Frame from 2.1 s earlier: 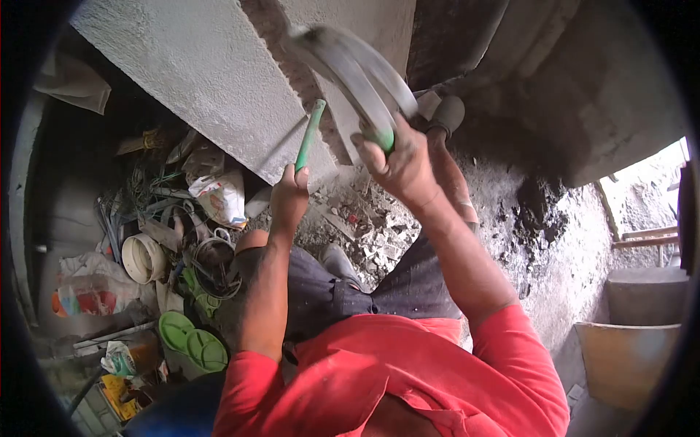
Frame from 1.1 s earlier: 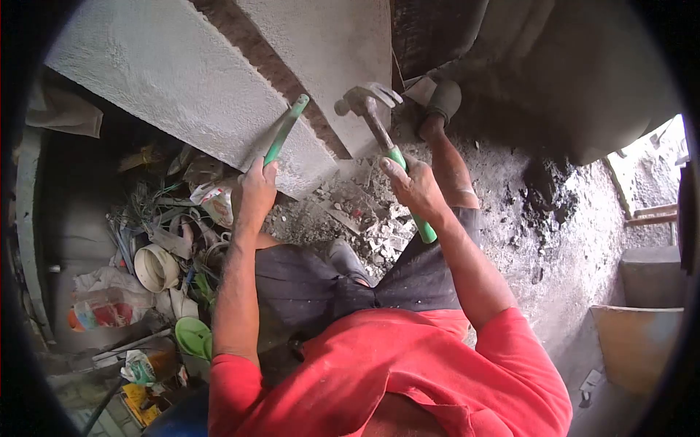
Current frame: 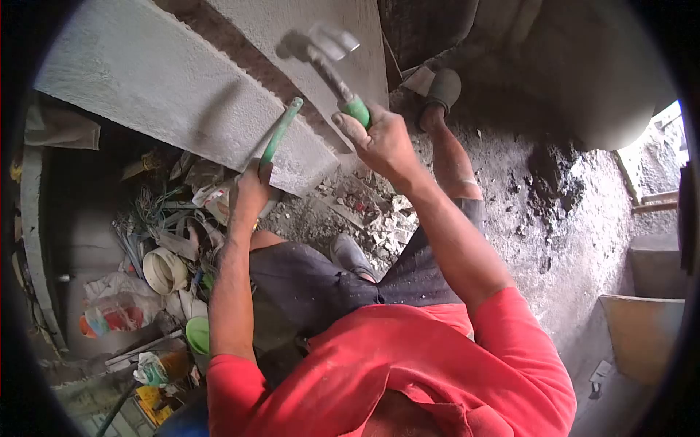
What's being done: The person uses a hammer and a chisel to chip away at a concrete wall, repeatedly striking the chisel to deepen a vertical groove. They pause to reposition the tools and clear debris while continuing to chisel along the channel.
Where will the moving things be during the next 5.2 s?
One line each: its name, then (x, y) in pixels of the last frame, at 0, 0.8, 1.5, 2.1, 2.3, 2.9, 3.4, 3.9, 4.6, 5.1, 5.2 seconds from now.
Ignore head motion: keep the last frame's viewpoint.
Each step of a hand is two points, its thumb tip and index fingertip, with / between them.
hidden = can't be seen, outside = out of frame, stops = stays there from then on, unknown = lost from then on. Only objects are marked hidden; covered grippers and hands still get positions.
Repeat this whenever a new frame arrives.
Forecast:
claw hammer with green handle: (352, 107) (350, 136) (481, 181) (478, 187) (479, 194) (479, 188) (428, 157) (345, 123) (356, 132) (367, 134) (345, 144)
green-handled chisel: (280, 131) (277, 140) (312, 148) (280, 191) (279, 190) (287, 130) (280, 122) (288, 123) (287, 127) (288, 135) (292, 139)
left hand: (269, 162)/(261, 163) (274, 164)/(267, 159) (305, 178)/(294, 174) (274, 208)/(264, 211) (280, 216)/(272, 205) (289, 160)/(282, 169) (271, 151)/(258, 157) (276, 150)/(264, 151) (276, 155)/(265, 158) (284, 163)/(272, 166) (292, 166)/(281, 171)
right hand: (339, 119)/(350, 114) (349, 146)/(365, 148) (474, 169)/(474, 175) (471, 183)/(475, 168) (479, 180)/(476, 185) (477, 185)/(473, 187) (417, 169)/(422, 168) (341, 129)/(355, 131) (347, 136)/(363, 138) (339, 141)/(347, 137) (345, 153)/(354, 152)

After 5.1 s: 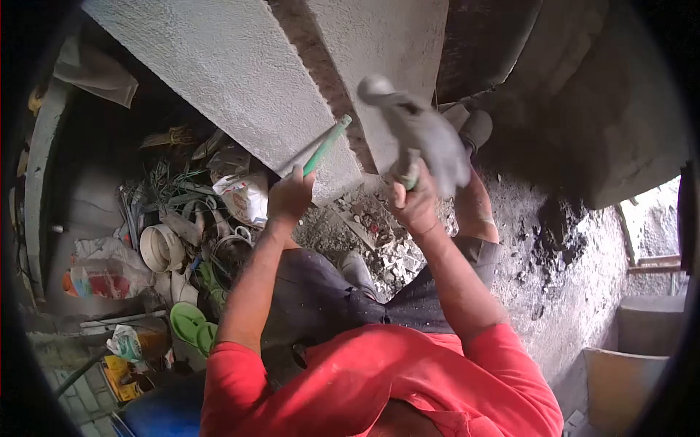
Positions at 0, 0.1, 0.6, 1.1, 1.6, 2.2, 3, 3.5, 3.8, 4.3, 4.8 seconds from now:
claw hammer with green handle: (413, 164) (383, 167) (457, 202) (460, 198) (374, 158) (416, 149) (386, 135) (389, 117) (384, 108) (377, 111) (376, 122)
green-handled chisel: (326, 145) (329, 151) (313, 134) (346, 143) (336, 146) (322, 129) (334, 132) stops
left hand: (317, 172)/(303, 172) (324, 176)/(312, 179) (312, 172)/(315, 184) (344, 170)/(337, 175) (335, 166)/(328, 172) (320, 159)/(318, 176) (332, 160)/(325, 168) (330, 157)/(322, 167) (327, 156)/(319, 165) (325, 154)/(317, 163) (332, 161)/(324, 166)
right hand: (387, 164)/(393, 162) (382, 175)/(389, 176) (449, 204)/(443, 216) (440, 207)/(446, 202) (363, 171)/(384, 164) (399, 159)/(414, 160) (366, 151)/(391, 141) (358, 127)/(378, 121) (365, 121)/(395, 122) (365, 120)/(394, 125) (368, 131)/(396, 131)

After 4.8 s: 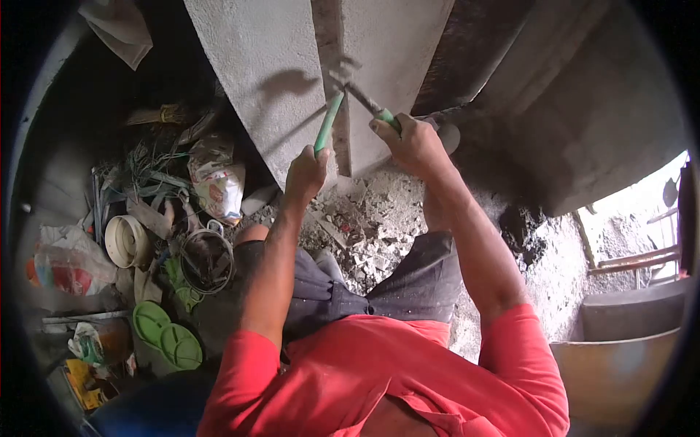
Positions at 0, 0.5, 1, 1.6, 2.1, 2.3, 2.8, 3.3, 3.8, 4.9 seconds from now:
claw hammer with green handle: (382, 114) (417, 126) (383, 132) (447, 199) (479, 226) (476, 227) (475, 230) (458, 187) (379, 135) (399, 138)
green-handled chisel: (328, 122) (328, 125) (324, 124) (325, 179) (284, 192) (318, 176) (349, 176) (336, 128) (326, 134) (333, 127)
left hand: (327, 150)/(316, 156) (320, 152)/(312, 165) (317, 147)/(304, 157) (311, 194)/(298, 192) (275, 207)/(262, 203) (305, 194)/(297, 182) (339, 188)/(328, 189) (335, 156)/(327, 164) (326, 155)/(331, 164) (332, 151)/(328, 163)
right hand: (377, 120)/(396, 124) (409, 131)/(415, 141) (379, 138)/(396, 139) (440, 200)/(439, 208) (476, 221)/(476, 225) (473, 222)/(473, 224) (472, 224)/(470, 226) (445, 194)/(448, 196) (377, 144)/(390, 148) (386, 142)/(387, 143)

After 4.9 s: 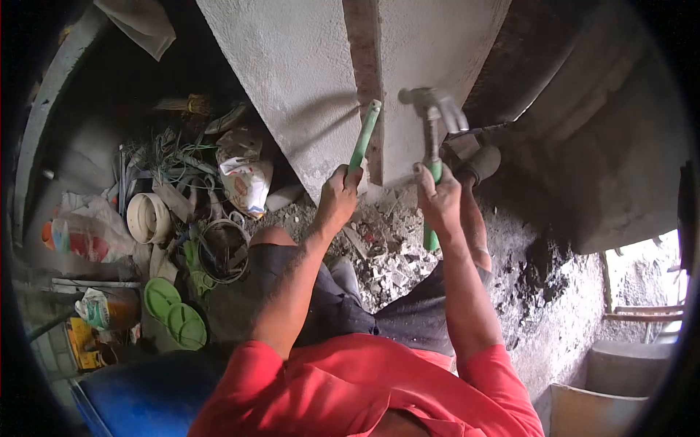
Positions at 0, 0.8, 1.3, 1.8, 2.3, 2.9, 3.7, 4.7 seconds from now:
claw hammer with green handle: (433, 162) (493, 230) (505, 264) (496, 262) (496, 263) (499, 261) (491, 257) (449, 198)
green-handled chisel: (363, 140) (327, 195) (300, 204) (296, 203) (293, 203) (292, 201) (357, 136) (362, 167)
left hand: (359, 166)/(354, 177) (314, 213)/(306, 210) (291, 219)/(280, 214) (283, 218)/(271, 214) (281, 221)/(269, 215) (283, 219)/(273, 213) (345, 158)/(333, 167) (344, 187)/(333, 185)
right hand: (417, 165)/(420, 165) (483, 226)/(480, 231) (510, 252)/(508, 254) (496, 251)/(493, 252) (494, 249)/(493, 254) (497, 251)/(494, 252) (481, 255)/(483, 256) (440, 201)/(434, 209)

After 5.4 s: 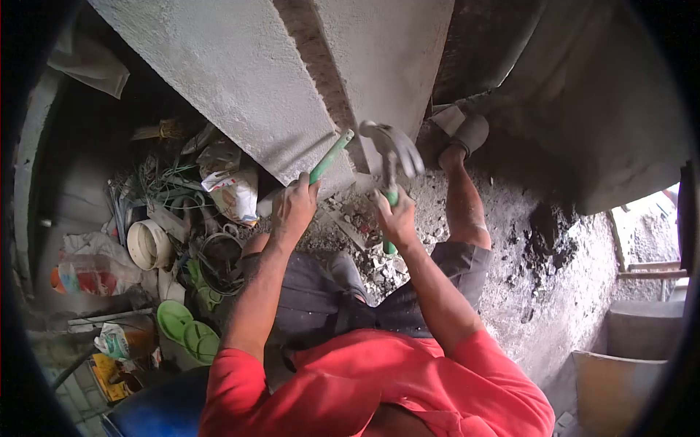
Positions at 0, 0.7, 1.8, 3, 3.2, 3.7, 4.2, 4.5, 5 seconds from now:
claw hammer with green handle: (390, 188) (380, 174) (401, 165) (396, 154) (387, 162) (422, 185) (387, 174) (414, 167) (412, 182)
green-handled chisel: (329, 157) (326, 159) (327, 141) (324, 140) (331, 158) (320, 137) (333, 124) (333, 132) (318, 140)
left hand: (318, 180)/(307, 180) (322, 177)/(310, 179) (316, 166)/(304, 164) (318, 168)/(306, 168) (325, 188)/(317, 183) (313, 157)/(302, 162) (315, 138)/(299, 136) (316, 145)/(301, 140) (313, 167)/(304, 173)
right hand: (376, 194)/(383, 194) (375, 180)/(386, 178) (395, 170)/(404, 169) (373, 160)/(389, 154) (379, 170)/(393, 173) (413, 185)/(415, 191) (382, 166)/(381, 177) (391, 162)/(388, 172) (404, 180)/(404, 186)

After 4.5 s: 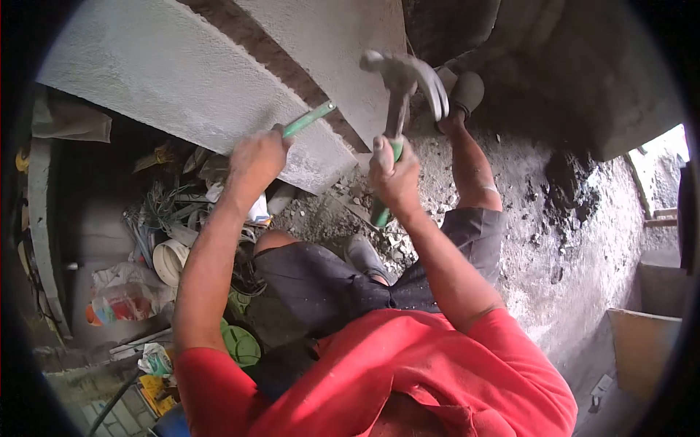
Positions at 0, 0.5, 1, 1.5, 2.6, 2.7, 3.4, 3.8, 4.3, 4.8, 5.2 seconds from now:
claw hammer with green handle: (394, 137) (397, 153) (360, 136) (420, 160) (372, 147) (386, 149) (417, 169) (399, 150) (379, 142) (404, 148) (429, 162)
green-handled chisel: (306, 120) (297, 132) (303, 133) (331, 147) (329, 139) (329, 140) (335, 134) (335, 135) (334, 136) (352, 141) (329, 141)
left hand: (292, 137)/(277, 135) (297, 158)/(292, 166) (306, 153)/(297, 158) (325, 171)/(316, 173) (332, 157)/(325, 164) (334, 160)/(327, 167) (338, 159)/(331, 165) (337, 157)/(330, 164) (337, 152)/(330, 160) (349, 168)/(362, 182) (328, 160)/(322, 167)
right hand: (366, 137)/(370, 147) (385, 152)/(390, 158) (353, 142)/(374, 136) (405, 162)/(414, 170) (369, 155)/(378, 150) (375, 157)/(384, 155) (406, 182)/(414, 188) (383, 158)/(392, 157) (371, 150)/(385, 150) (386, 153)/(392, 169) (420, 164)/(420, 180)

